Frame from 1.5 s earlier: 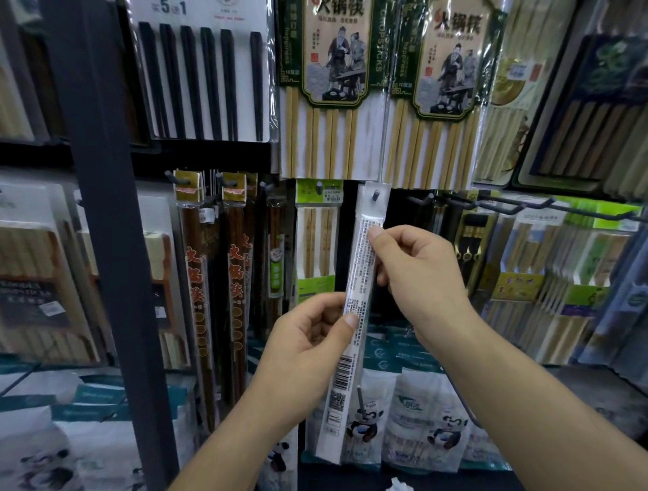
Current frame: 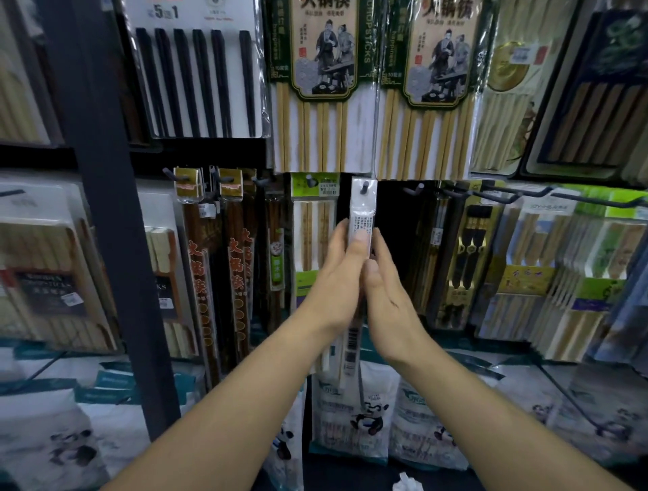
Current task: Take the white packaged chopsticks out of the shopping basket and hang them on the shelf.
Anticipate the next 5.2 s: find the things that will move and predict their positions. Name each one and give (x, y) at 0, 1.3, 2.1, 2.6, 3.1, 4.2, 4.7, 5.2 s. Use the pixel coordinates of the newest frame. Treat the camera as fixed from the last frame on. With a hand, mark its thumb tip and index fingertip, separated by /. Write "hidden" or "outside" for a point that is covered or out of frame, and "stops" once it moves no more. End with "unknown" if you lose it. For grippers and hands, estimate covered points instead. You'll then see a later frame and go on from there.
white chopstick pack: (355, 289) (356, 272) hidden hidden hidden hidden hidden hidden
left hand: (366, 235)/(362, 215) outside/(270, 468) outside outside outside outside outside outside
right hand: (365, 257)/(373, 226) outside outside outside outside outside outside outside

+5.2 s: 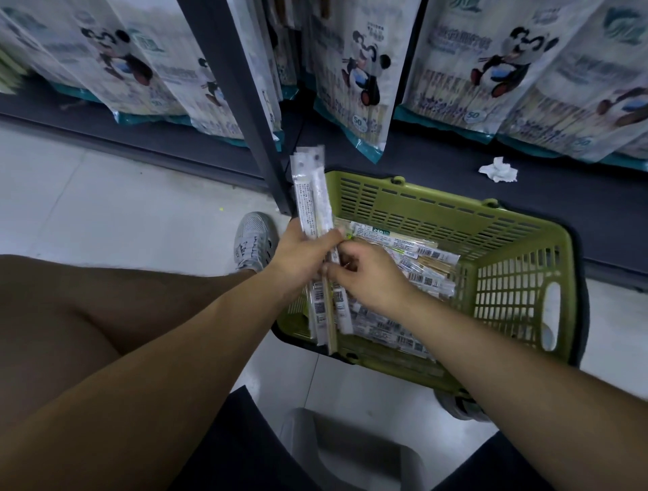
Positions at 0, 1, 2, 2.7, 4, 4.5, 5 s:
bunch of white chopstick packs: (318, 249) (294, 239) (296, 237) (297, 237) (318, 243) (303, 229) (304, 227)
left hand: (344, 226)/(327, 222) (309, 223)/(307, 220) (310, 222)/(310, 215) (311, 222)/(310, 217) (339, 220)/(322, 227) (320, 218)/(318, 218) (322, 218)/(319, 213)
right hand: (320, 267)/(335, 274) (385, 326)/(388, 333) (384, 290)/(389, 270) (386, 289)/(392, 278) (332, 248)/(336, 245) (398, 254)/(395, 233) (401, 256)/(402, 245)

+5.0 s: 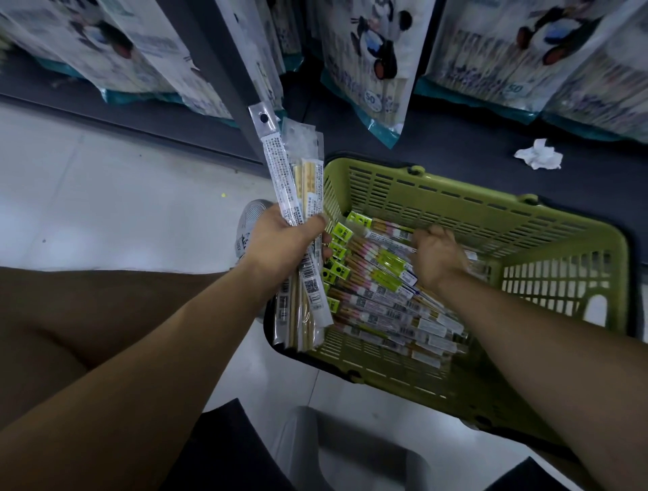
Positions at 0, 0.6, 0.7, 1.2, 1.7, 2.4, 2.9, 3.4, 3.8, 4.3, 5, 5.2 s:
bunch of white chopstick packs: (301, 233) (323, 234) (337, 232) (452, 82) hidden hidden hidden hidden hidden hidden hidden hidden
white chopstick pack: hidden (398, 242) (397, 250) (536, 159) hidden hidden hidden hidden hidden hidden hidden hidden
left hand: (324, 217)/(321, 211) (365, 209)/(327, 207) (378, 199)/(344, 199) (589, 60)/(551, 8) unknown
right hand: (417, 252)/(418, 241) (385, 242)/(396, 231) (380, 245)/(391, 235) (532, 147)/(572, 136) unknown

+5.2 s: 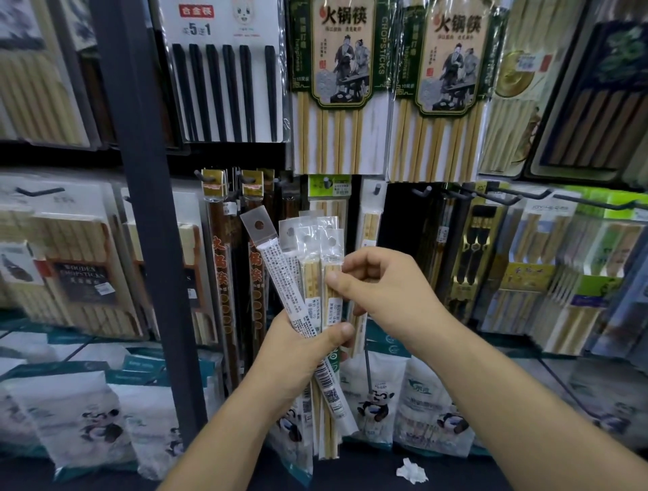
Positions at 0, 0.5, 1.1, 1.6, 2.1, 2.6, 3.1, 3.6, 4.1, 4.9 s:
bunch of white chopstick packs: (316, 332) (305, 331) (305, 332) (305, 333) (304, 330) (306, 332) (312, 338) (309, 343) (300, 337) (305, 337)
green-label white chopstick pack: (332, 339) (359, 299) (371, 297) (363, 274) hidden hidden hidden hidden hidden hidden
white chopstick pack: hidden hidden hidden (325, 336) (353, 295) (369, 296) (368, 274) (367, 245) hidden hidden
green-label white chopstick pack: hidden hidden hidden hidden hidden hidden hidden (321, 355) (375, 297) (361, 276)
left hand: (352, 322)/(346, 300) (330, 301)/(326, 280) (331, 308)/(334, 307) (335, 309)/(332, 296) (335, 311)/(338, 298) (333, 316)/(333, 325) (336, 307)/(338, 329) (339, 305)/(343, 304) (317, 299)/(331, 321) (323, 302)/(334, 302)
right hand: (327, 275)/(337, 273) (374, 219)/(369, 232) (378, 199)/(375, 228) (367, 225)/(367, 249) (366, 219)/(361, 230) (379, 209)/(372, 223) (368, 229)/(377, 249) (326, 266)/(330, 273) (383, 205)/(372, 212) (380, 221)/(384, 245)

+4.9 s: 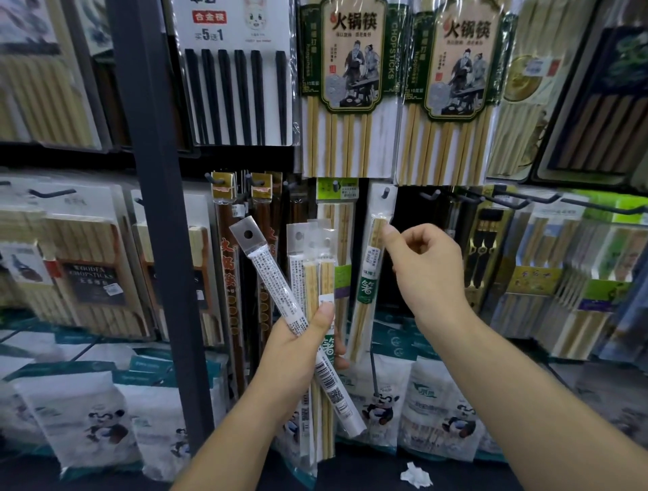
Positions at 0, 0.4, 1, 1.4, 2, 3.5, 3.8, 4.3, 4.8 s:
green-label white chopstick pack: (370, 278) (377, 248) hidden hidden hidden hidden hidden hidden hidden
green-label white chopstick pack: hidden (337, 347) (379, 298) (374, 291) (369, 266) hidden hidden hidden hidden
white chopstick pack: hidden hidden hidden hidden hidden (369, 270) (376, 235) (376, 235) hidden
green-label white chopstick pack: hidden hidden hidden hidden hidden hidden (332, 352) (362, 332) (379, 302)
left hand: (332, 304)/(343, 305) (348, 311)/(352, 298) (335, 304)/(346, 315) (333, 308)/(344, 307) (334, 310)/(344, 309) (324, 305)/(332, 325) (336, 306)/(349, 320) (327, 305)/(338, 293) (326, 307)/(337, 310)
right hand: (388, 224)/(392, 248) (339, 267)/(340, 277) (398, 199)/(386, 229) (387, 206)/(383, 233) (375, 225)/(381, 237) (388, 219)/(386, 243) (349, 259)/(345, 268) (358, 248)/(356, 258) (388, 208)/(379, 228)

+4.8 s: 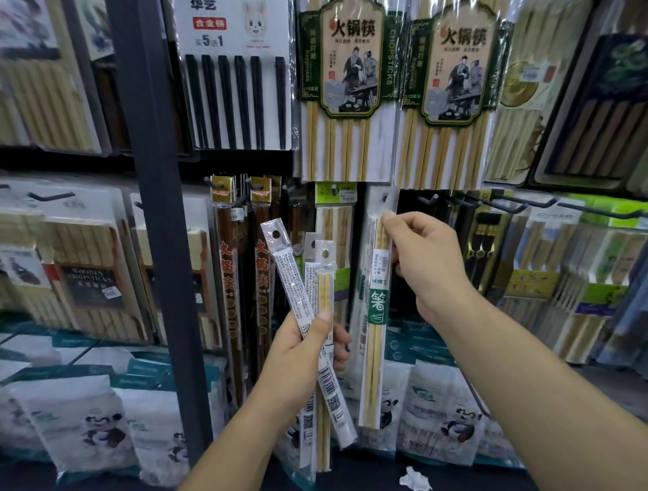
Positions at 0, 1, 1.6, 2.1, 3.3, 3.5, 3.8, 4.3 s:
bunch of white chopstick packs: (317, 344) (318, 341) (311, 341) (313, 340) (322, 328) (318, 337) stops
green-label white chopstick pack: (378, 306) (375, 258) hidden hidden hidden hidden hidden hidden
green-label white chopstick pack: (324, 354) (331, 354) (369, 307) (369, 306) hidden hidden hidden hidden
white chopstick pack: hidden hidden hidden hidden (360, 302) (373, 305) (377, 309) (384, 291)
left hand: (325, 311)/(336, 314) (337, 314)/(351, 311) (325, 312)/(344, 326) (326, 314)/(337, 320) (329, 314)/(346, 305) (326, 311)/(348, 311) (328, 313)/(351, 317) (329, 310)/(353, 316)
right hand: (386, 213)/(378, 232) (337, 283)/(341, 295) (384, 217)/(379, 237) (380, 214)/(375, 235) (377, 233)/(372, 251) (389, 213)/(382, 229) (387, 214)/(381, 232) (387, 225)/(385, 246)

